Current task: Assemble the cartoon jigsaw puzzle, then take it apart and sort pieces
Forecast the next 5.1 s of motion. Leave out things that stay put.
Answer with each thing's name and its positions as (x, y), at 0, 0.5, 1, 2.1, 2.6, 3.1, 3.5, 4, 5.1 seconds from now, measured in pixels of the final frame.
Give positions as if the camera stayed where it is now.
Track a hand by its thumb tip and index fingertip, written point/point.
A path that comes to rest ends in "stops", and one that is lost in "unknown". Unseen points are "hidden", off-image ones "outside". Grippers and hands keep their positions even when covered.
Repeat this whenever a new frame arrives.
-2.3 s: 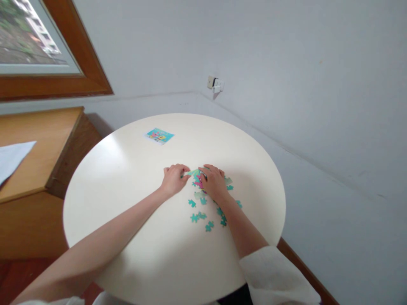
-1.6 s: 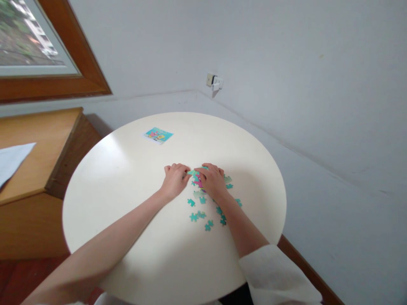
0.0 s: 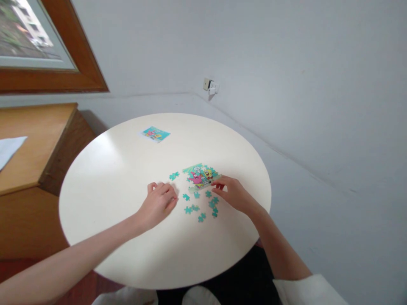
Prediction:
teal jigsaw edge piece: (186, 197) (186, 197) (185, 199) (179, 201) stops
left hand: (176, 198)/(175, 201) (179, 204)/(187, 199) (181, 205)/(188, 203) (178, 201)/(183, 200) (170, 188)/(173, 190) (166, 182)/(168, 187) (165, 182)/(165, 190) (168, 183)/(166, 186) (176, 195)/(178, 183)
right hand: (214, 188)/(210, 188) (210, 200)/(204, 193) (208, 202)/(201, 193) (224, 193)/(221, 183) (229, 192)/(224, 184) (231, 192)/(227, 182) (231, 193)/(226, 183) (226, 195)/(221, 190) (198, 209)/(194, 208)

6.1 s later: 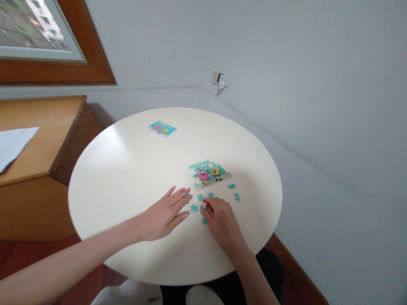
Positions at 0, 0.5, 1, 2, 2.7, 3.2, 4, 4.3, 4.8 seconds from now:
light green jigsaw piece: hidden (201, 208) (194, 189) (188, 167) (189, 167) (190, 168) (191, 167) (191, 168) hidden
left hand: (188, 215)/(193, 198) (201, 213)/(203, 207) (194, 190)/(196, 193) (188, 167)/(187, 168) (188, 167)/(187, 166) (188, 178)/(191, 172) (186, 180)/(191, 171) (188, 174)/(192, 164) (212, 176)/(211, 161)
right hand: (205, 210)/(201, 204) (208, 209)/(205, 209) (213, 201)/(209, 197) (208, 201)/(206, 186) (209, 200)/(206, 186) (209, 200)/(207, 186) (209, 200)/(207, 187) (210, 200)/(207, 187) (213, 199)/(210, 186)

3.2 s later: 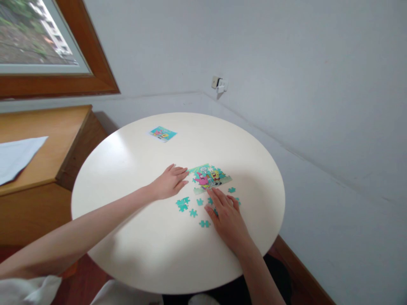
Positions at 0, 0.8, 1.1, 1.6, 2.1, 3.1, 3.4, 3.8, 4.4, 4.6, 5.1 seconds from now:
partly assembled cartoon jigsaw puzzle: (209, 177) (209, 177) (209, 177) (212, 177) (210, 179) (200, 177) stops
dark teal jigsaw piece: hidden hidden hidden hidden (222, 220) (222, 220) (222, 217) (228, 215) stops
left hand: (187, 182)/(191, 176) (186, 184)/(191, 175) (187, 178)/(191, 168) (211, 179)/(211, 165) (222, 159)/(221, 145) (196, 165)/(198, 158) (179, 161)/(181, 157) (182, 165)/(184, 162) (180, 169)/(186, 165) stops
right hand: (208, 205)/(206, 190) (208, 204)/(206, 191) (209, 204)/(206, 191) (212, 203)/(209, 190) (229, 201)/(220, 191) (229, 205)/(225, 202) (223, 216)/(222, 211) (230, 215)/(224, 214) (196, 216)/(194, 211) (198, 216)/(196, 213) (182, 212)/(179, 203)

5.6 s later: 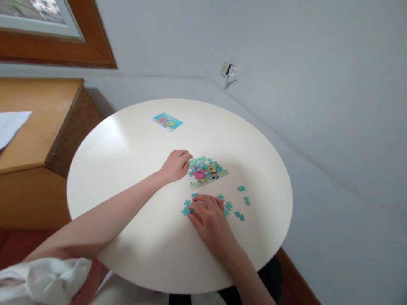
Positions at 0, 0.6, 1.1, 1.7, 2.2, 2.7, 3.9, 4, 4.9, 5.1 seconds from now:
dark teal jigsaw piece: (240, 216) (240, 216) (240, 216) (240, 216) (239, 212) (238, 201) hidden hidden hidden hidden
right hand: (189, 212)/(187, 211) (221, 200)/(223, 180) (253, 198)/(255, 180) (236, 219)/(240, 191) (240, 211)/(247, 187) (240, 202)/(245, 188) (222, 198)/(222, 197) stops

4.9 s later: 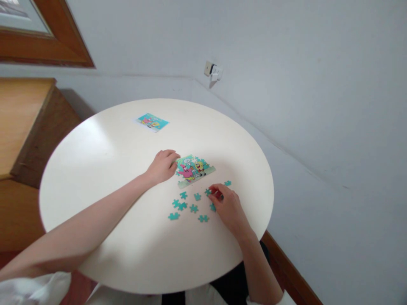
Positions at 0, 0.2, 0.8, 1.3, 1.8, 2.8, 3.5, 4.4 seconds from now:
teal jigsaw piece: (194, 208) (194, 208) (194, 208) (194, 208) (194, 208) (194, 208) (193, 208) (198, 150)
right hand: (211, 195)/(208, 191) (212, 194)/(208, 190) (212, 194)/(206, 190) (212, 194)/(205, 190) (213, 194)/(205, 190) (201, 203)/(198, 199) (196, 209)/(195, 206) (197, 149)/(198, 149)

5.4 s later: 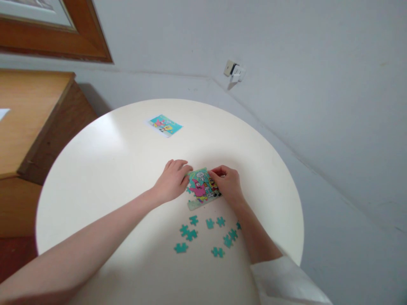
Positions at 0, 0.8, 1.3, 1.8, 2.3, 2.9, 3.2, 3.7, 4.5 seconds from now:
left hand: (187, 175)/(193, 172) (187, 175)/(193, 171) (186, 175)/(193, 171) (190, 186)/(202, 187) (190, 190)/(201, 194) (193, 192)/(201, 195) (192, 192)/(200, 193) stops
right hand: (209, 171)/(210, 174) (210, 172)/(212, 174) (222, 170)/(214, 170) (226, 170)/(218, 172) (231, 170)/(223, 172) (232, 170)/(225, 172) (233, 170)/(225, 172) (233, 170)/(225, 173) (243, 224)/(237, 216)

